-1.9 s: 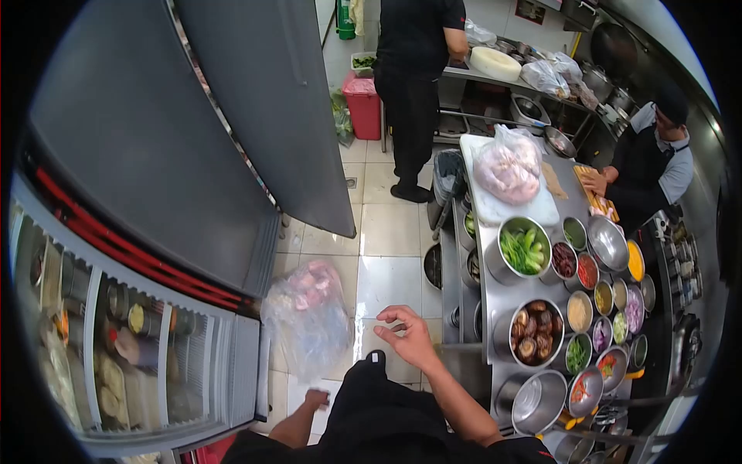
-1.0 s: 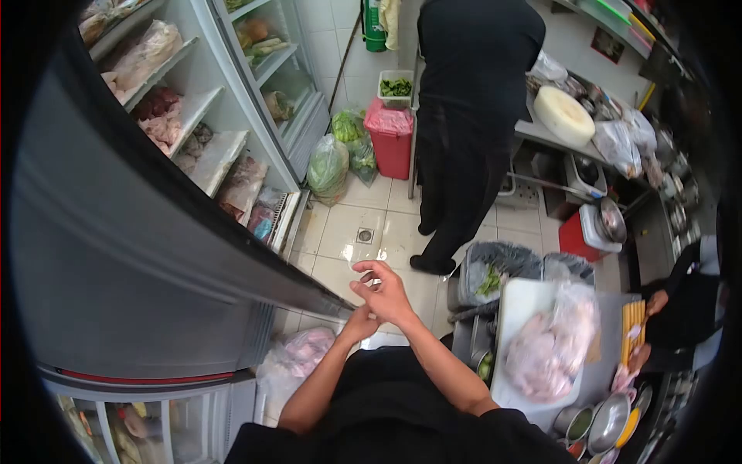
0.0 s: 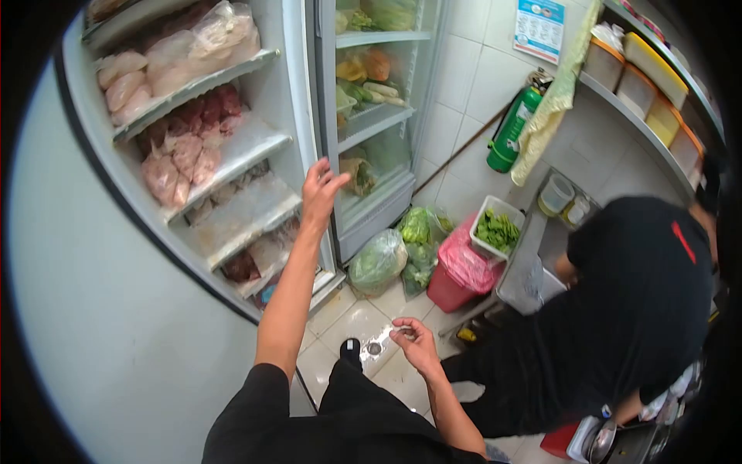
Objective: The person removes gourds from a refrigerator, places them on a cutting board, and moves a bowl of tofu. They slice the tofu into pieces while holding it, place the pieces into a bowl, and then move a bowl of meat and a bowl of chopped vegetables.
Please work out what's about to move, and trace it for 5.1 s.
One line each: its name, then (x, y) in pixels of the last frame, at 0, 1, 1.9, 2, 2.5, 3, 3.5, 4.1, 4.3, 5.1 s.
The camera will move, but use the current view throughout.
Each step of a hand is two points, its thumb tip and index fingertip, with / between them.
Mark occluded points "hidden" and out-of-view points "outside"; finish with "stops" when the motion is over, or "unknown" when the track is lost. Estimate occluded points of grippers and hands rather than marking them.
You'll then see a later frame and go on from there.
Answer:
glass refrigerator door: (377, 110) (362, 93) (485, 141) stops
ridged gourd with cut end: hidden hidden (391, 68) (391, 68) (389, 68) (387, 68) (403, 62) (388, 85) (385, 87) (400, 84)
long ridged gourd: hidden hidden hidden hidden hidden hidden (402, 77) (400, 83) (398, 85) (407, 95)
left hand: (345, 172)/(324, 156) (353, 80)/(325, 75) (362, 140)/(359, 135) (361, 138)/(358, 134) (374, 163)/(373, 160) (384, 166)/(384, 165) (390, 122)/(394, 127) (390, 120)/(386, 122) (387, 124)/(384, 125) (405, 109)/(399, 118)
right hand: (391, 331)/(394, 321) (379, 242)/(383, 238) (398, 236)/(416, 244) (384, 206)/(397, 204) (387, 83)/(393, 81) (387, 73)/(392, 75) (409, 93)/(413, 104) (402, 96)/(411, 93) (399, 91)/(407, 94) (408, 128)/(403, 135)

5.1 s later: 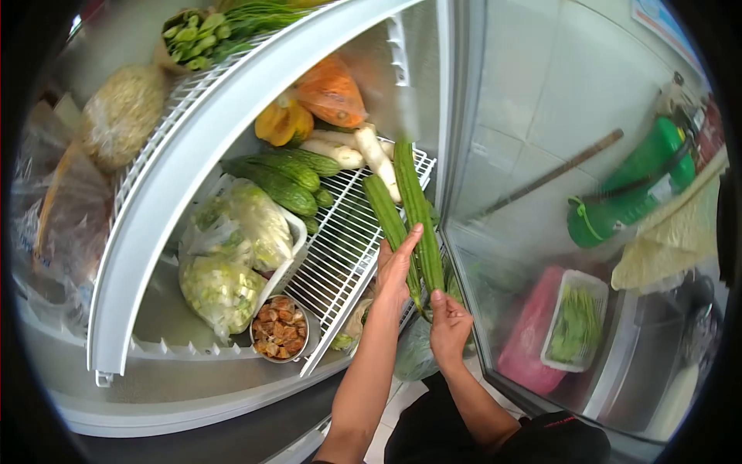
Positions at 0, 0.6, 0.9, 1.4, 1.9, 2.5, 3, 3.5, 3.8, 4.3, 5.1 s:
ridged gourd with cut end: (391, 226) (330, 268) (310, 300) (315, 312) (319, 330) outside hidden hidden hidden hidden hidden
long ridged gourd: (417, 217) (368, 271) (350, 294) (352, 309) (357, 328) (364, 455) outside hidden hidden hidden hidden
short slender ridged gourd: hidden (329, 129) (329, 129) (328, 130) (327, 131) (366, 371) outside hidden hidden hidden hidden
left hand: (419, 225)/(406, 229) (396, 305)/(372, 276) (385, 342)/(352, 315) (387, 351)/(354, 329) (392, 367)/(371, 338) outside/(383, 405) outside unknown
right hand: (435, 290)/(427, 295) (432, 246)/(421, 244) (328, 147)/(337, 136) (324, 122)/(332, 108) (343, 137)/(358, 139) (398, 430)/(400, 416) (451, 417)/(451, 417) (344, 444)/(348, 437) (335, 459)/(337, 451) outside outside

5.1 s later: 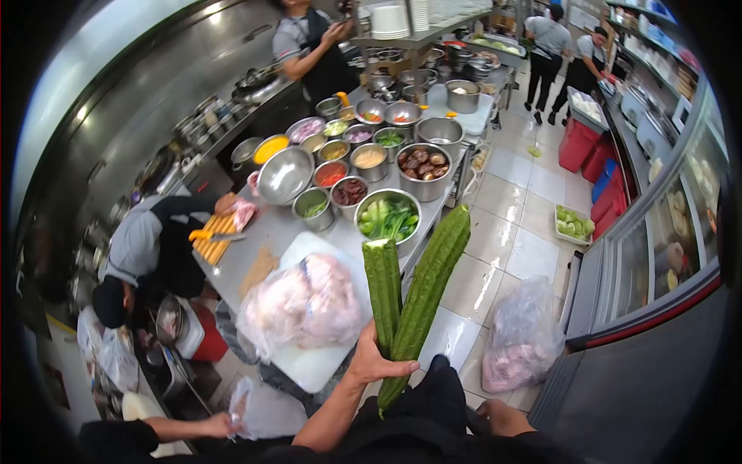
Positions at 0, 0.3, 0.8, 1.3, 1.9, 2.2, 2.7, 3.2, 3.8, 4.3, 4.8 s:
ridged gourd with cut end: (384, 296) (408, 181) (420, 110) (459, 78) (454, 86) (464, 104) (449, 99) (451, 112) (460, 97) stops
long ridged gourd: (424, 296) (446, 174) (447, 102) (478, 73) (460, 85) (471, 101) (462, 97) (463, 96) (469, 88) (474, 91) (474, 91)
short slender ridged gourd: hidden hidden hidden (467, 74) (453, 83) (463, 101) (461, 104) (459, 106) (466, 94) stops
steel bowl of tofu: (463, 95) (463, 95) (463, 95) (458, 98) (463, 82) (455, 76) stops
white tofu block: hidden (465, 88) (465, 88) (457, 96) (464, 80) (455, 75) (454, 72) stops
left hand: (413, 361)/(408, 316) (455, 238)/(439, 206) (465, 138)/(439, 125) (484, 91)/(462, 84) (481, 92)/(463, 91) (486, 105)/(472, 108) (468, 101)/(457, 109) (461, 111)/(453, 117) (470, 96)/(457, 101) (470, 118)/(465, 126) (478, 126)/(474, 134)
right hand: (476, 414)/(478, 412) (489, 399)/(484, 398) (506, 206)/(513, 201) (469, 104)/(463, 117) (472, 91)/(469, 95) (462, 83)/(460, 86) (461, 78)/(459, 86) (465, 103)/(457, 94) (473, 95)/(466, 88) (446, 79)/(444, 78) (448, 82)/(443, 80)

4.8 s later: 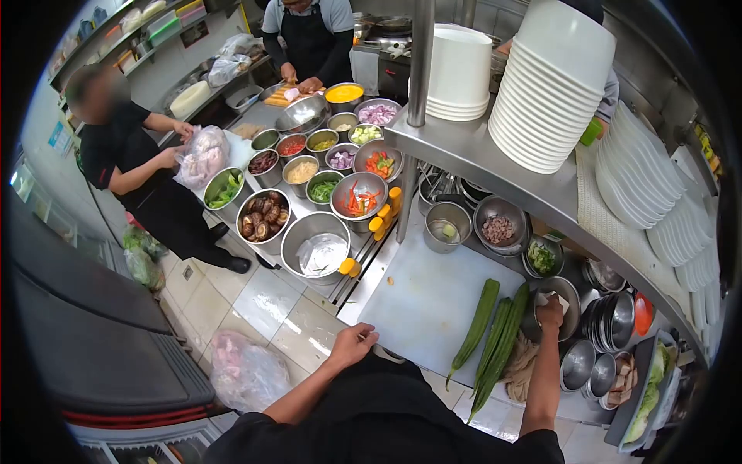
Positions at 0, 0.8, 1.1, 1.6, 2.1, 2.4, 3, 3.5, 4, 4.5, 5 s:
steel bowl of tofu: (552, 309) (552, 309) (552, 309) (552, 309) (551, 309) (549, 309) (495, 291) (444, 292) stops
white tofu block: (554, 303) (551, 299) (552, 299) (582, 304) (572, 352) (556, 398) (541, 380) (485, 347) (462, 349) (450, 349) (464, 336)
yellow-handled knife: (349, 268) (349, 268) (349, 268) (349, 268) (349, 268) (349, 268) (349, 268) (349, 268) (344, 262) (321, 255) (318, 300)
left hand: (376, 332)/(372, 326) (369, 330)/(364, 322) (357, 316)/(352, 308) (384, 318)/(381, 313) (543, 307)/(533, 306) (536, 304)/(532, 309) (469, 289)/(472, 285) (419, 297)/(408, 287) (355, 270)/(348, 261) (326, 254)/(325, 240) (259, 297)/(257, 291)
right hand: (542, 305)/(550, 295) (541, 301)/(552, 302) (541, 302)/(550, 302) (586, 306)/(584, 303) (579, 361)/(575, 346) (569, 400)/(563, 381) (555, 381)/(547, 362) (509, 324)/(484, 315) (488, 327)/(463, 315) (475, 325)/(451, 316) (480, 310)/(457, 307)

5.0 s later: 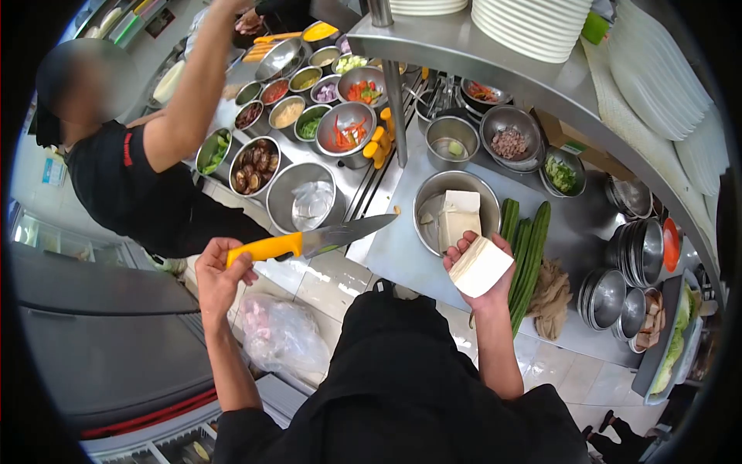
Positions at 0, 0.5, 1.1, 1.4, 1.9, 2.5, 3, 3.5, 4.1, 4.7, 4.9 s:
white tofu block: (480, 266) (467, 274) (440, 274) (433, 266) (444, 226) (435, 212) (422, 214) (412, 197) (455, 183) (439, 235) (427, 245)
yellow-handled knife: (311, 241) (341, 274) (297, 254) (324, 195) (397, 255) (399, 263) (384, 267) (375, 269) (352, 297) (367, 268) (388, 269)
left hand: (246, 249)/(244, 244) (317, 303)/(320, 299) (302, 271)/(294, 272) (312, 240)/(309, 232) (353, 310)/(350, 320) (360, 313)/(353, 321) (364, 296)/(357, 305) (352, 279)/(350, 313) (313, 322)/(312, 353) (328, 309)/(327, 336) (338, 318)/(333, 337)
right hand: (497, 233)/(470, 232) (480, 242)/(455, 242) (455, 243)/(432, 245) (457, 229)/(429, 235) (475, 191)/(443, 197) (463, 171)/(431, 182) (459, 167)/(414, 179) (427, 190)/(417, 177) (463, 185)/(453, 164) (441, 243)/(428, 213) (432, 252)/(422, 221)

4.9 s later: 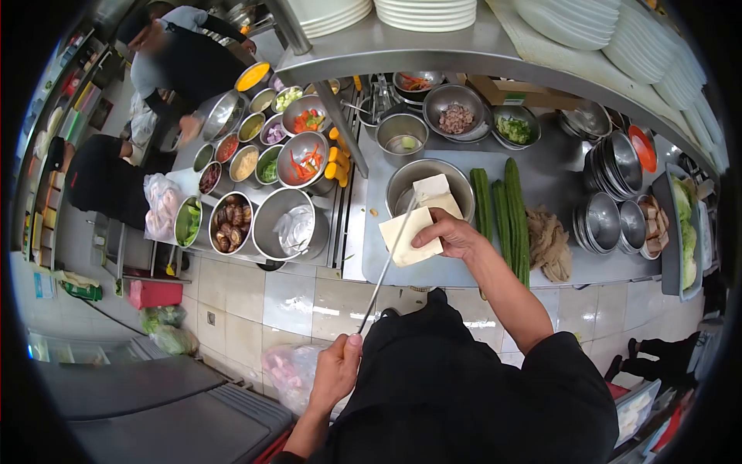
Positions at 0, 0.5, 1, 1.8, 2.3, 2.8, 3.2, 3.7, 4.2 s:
white tofu block: (410, 237) (401, 240) (399, 239) (409, 231) (412, 218) (426, 191) stops
yellow-handled knife: (384, 273) (390, 282) (386, 279) (394, 266) (382, 255) (410, 231) (416, 233) stops
left hand: (353, 333)/(356, 353) (364, 336)/(361, 355) (365, 332)/(358, 348) (369, 309)/(365, 325) (361, 308)/(359, 325) (392, 282)/(396, 303) (400, 283)/(399, 301) (401, 280)/(401, 298) (403, 274)/(405, 295)
right hand: (417, 241)/(399, 217) (408, 247)/(389, 221) (405, 248)/(388, 219) (417, 233)/(400, 215) (418, 215)/(403, 198) (454, 175)/(424, 159) (453, 175)/(425, 158) (453, 172)/(426, 153) (451, 171)/(432, 152)

